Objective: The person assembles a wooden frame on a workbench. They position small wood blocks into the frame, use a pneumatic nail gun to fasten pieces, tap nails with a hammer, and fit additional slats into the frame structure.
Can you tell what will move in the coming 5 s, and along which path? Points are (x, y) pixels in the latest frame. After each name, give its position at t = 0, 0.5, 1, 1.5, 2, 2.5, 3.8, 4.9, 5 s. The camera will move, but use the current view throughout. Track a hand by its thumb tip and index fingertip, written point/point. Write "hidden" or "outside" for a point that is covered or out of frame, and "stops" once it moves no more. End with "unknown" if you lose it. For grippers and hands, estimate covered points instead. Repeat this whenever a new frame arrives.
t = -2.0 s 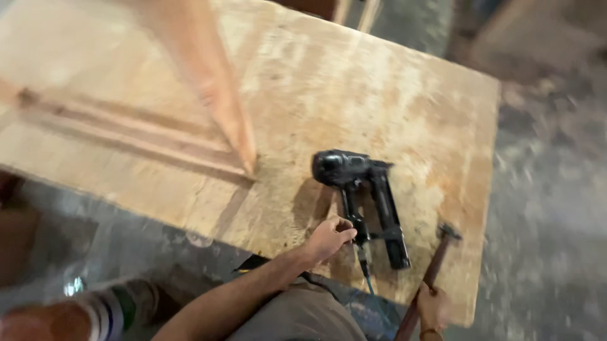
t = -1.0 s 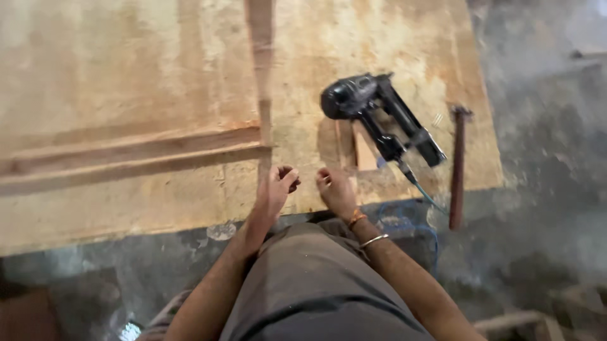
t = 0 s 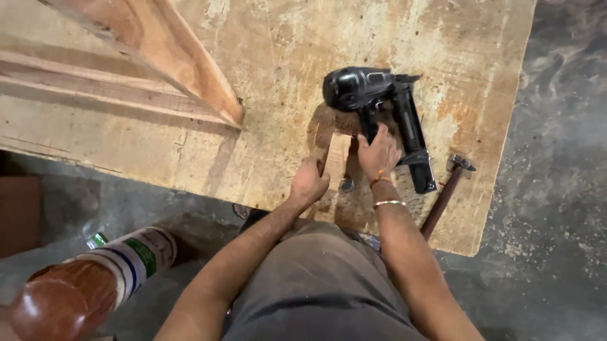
black pneumatic nail gun: (379, 112) (379, 124) stops
small wood block: (339, 156) (340, 151) (286, 166) (200, 169) (188, 149) (195, 126) (202, 114) stops
small wood block: hidden hidden (278, 192) (180, 200) (128, 164) (128, 164) (128, 164) (109, 127) (85, 114)
small wood block: (321, 142) (320, 157) (267, 163) (181, 166) (146, 148) (135, 159) stops
left hand: (328, 171)/(320, 161) (327, 157)/(306, 145) (279, 171)/(276, 160) (198, 177)/(192, 171) (160, 160)/(146, 145) (177, 135)/(178, 126) (190, 125)/(188, 104) (143, 136)/(148, 135) (135, 126)/(144, 126)
right hand: (358, 135)/(381, 121) (330, 158)/(340, 155) (279, 173)/(279, 172) (192, 177)/(203, 167) (191, 144)/(196, 140) (205, 124)/(207, 117) (229, 106)/(224, 119) (138, 144)/(158, 132) (127, 142)/(139, 120)

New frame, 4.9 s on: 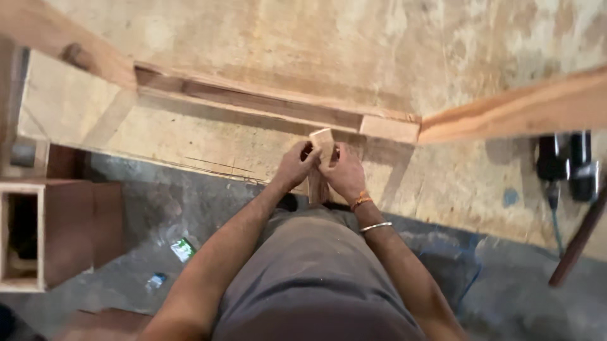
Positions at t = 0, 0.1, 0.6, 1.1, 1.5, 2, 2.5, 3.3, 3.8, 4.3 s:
small wood block: (322, 147) (306, 136) (218, 119) (149, 83) (158, 85) (164, 87) stops
small wood block: (318, 188) (318, 188) (318, 188) (318, 188) (318, 188) (318, 188) (320, 169) (284, 107) stops
left hand: (318, 151)/(314, 148) (315, 141)/(314, 140) (218, 110)/(226, 111) (166, 83)/(175, 95) (166, 83)/(178, 100) (239, 124)/(239, 130) (315, 156)/(314, 151) (266, 118)/(260, 92) (265, 117)/(257, 97) (264, 122)/(257, 104)
right hand: (318, 160)/(332, 147) (311, 158)/(322, 136) (256, 131)/(256, 120) (188, 106)/(194, 96) (196, 110)/(201, 96) (245, 132)/(251, 113) (311, 190)/(333, 173) (306, 117)/(311, 114) (310, 113)/(312, 113) (357, 129)/(364, 118)

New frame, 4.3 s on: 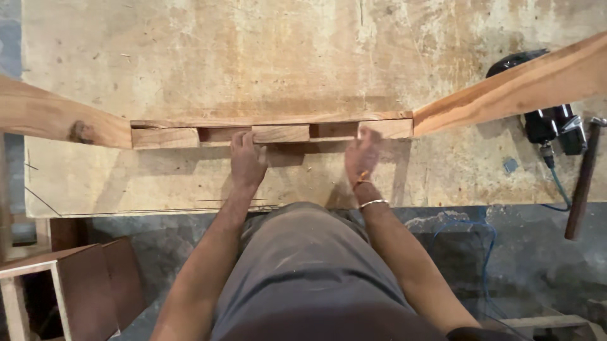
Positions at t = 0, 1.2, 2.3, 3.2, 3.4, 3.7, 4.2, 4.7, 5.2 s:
small wood block: (386, 130) (274, 131) (273, 138) stops
small wood block: (281, 134) (242, 170) (380, 135) (388, 131) (389, 125) (389, 126) (389, 128) (389, 130) (378, 131)
left hand: (265, 149)/(255, 134) (216, 166)/(212, 161) (361, 131)/(354, 125) (375, 141)/(376, 110) (379, 138)/(381, 113) (374, 141)/(381, 120) (377, 138)/(379, 117) (377, 142)/(382, 109) (358, 144)/(355, 134)
right hand: (356, 135)/(360, 123) (283, 145)/(280, 126) (390, 142)/(398, 143) (390, 143)/(390, 147) (392, 134)/(396, 117) (384, 132)/(387, 128) (380, 123)/(379, 110) (396, 126)/(382, 139) (390, 129)/(380, 138)

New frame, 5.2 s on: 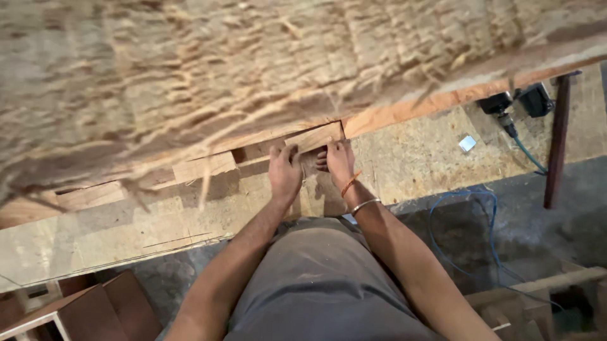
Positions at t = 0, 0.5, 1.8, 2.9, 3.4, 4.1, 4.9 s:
left hand: (298, 154)/(293, 144) (294, 152)/(286, 148) (297, 156)/(286, 143) (324, 189)/(323, 184) (400, 276)/(405, 270) (472, 287)/(472, 282) (459, 146)/(455, 142)
right hand: (328, 131)/(322, 141) (327, 138)/(323, 141) (327, 124)/(325, 133) (329, 183)/(322, 191) (409, 278)/(399, 277) (474, 286)/(464, 285) (480, 110)/(481, 110)

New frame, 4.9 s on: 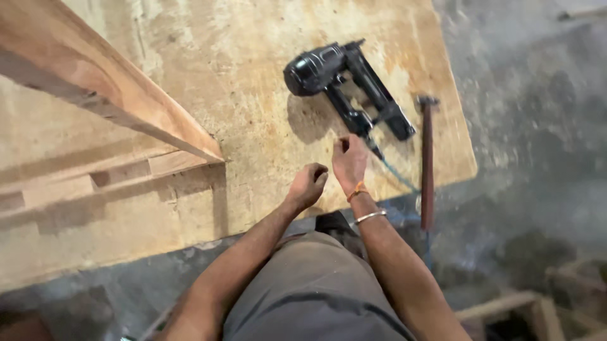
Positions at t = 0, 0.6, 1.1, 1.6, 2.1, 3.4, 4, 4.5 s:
black pneumatic nail gun: (346, 85) (341, 73) (362, 69) (369, 60) (371, 57) (370, 62) (369, 66) (423, 29)
silver strip of nails: hidden hidden (329, 76) (340, 61) (338, 61) (361, 82) (353, 101) (353, 101)
left hand: (326, 173)/(326, 169) (328, 134)/(324, 135) (348, 99)/(338, 82) (362, 130)/(354, 115) (362, 140)/(357, 121) (364, 133)/(357, 121) (363, 137)/(356, 120) (373, 114)/(370, 102)
right hand: (336, 139)/(339, 138) (328, 95)/(345, 65) (366, 72)/(367, 79) (376, 59)/(375, 66) (341, 83)/(341, 61) (373, 107)/(372, 89) (380, 84)/(379, 89) (420, 67)/(423, 71)

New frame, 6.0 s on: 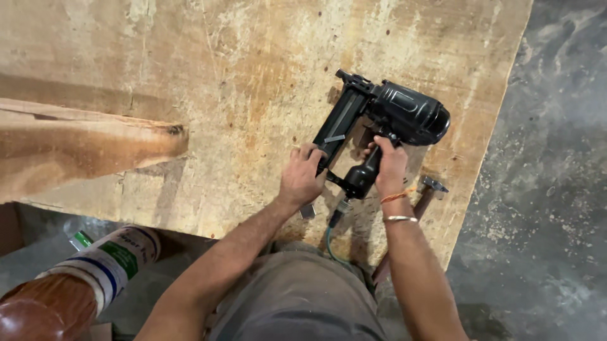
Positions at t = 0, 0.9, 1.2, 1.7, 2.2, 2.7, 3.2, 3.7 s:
silver strip of nails: (307, 211) (307, 211) (319, 188) (339, 147) (328, 142) (328, 140) (326, 141) (350, 99)
left hand: (325, 172)/(323, 157) (325, 170)/(323, 156) (324, 171)/(322, 157) (323, 172)/(321, 156) (321, 173)/(320, 157) (325, 171)/(322, 151) (326, 168)/(322, 151) (339, 129)/(343, 109)
right hand: (379, 138)/(379, 140) (313, 214)/(312, 202) (308, 222)/(306, 210) (339, 154)/(343, 141) (335, 154)/(339, 142) (365, 146)/(375, 140) (339, 155)/(334, 144) (333, 159)/(343, 143)

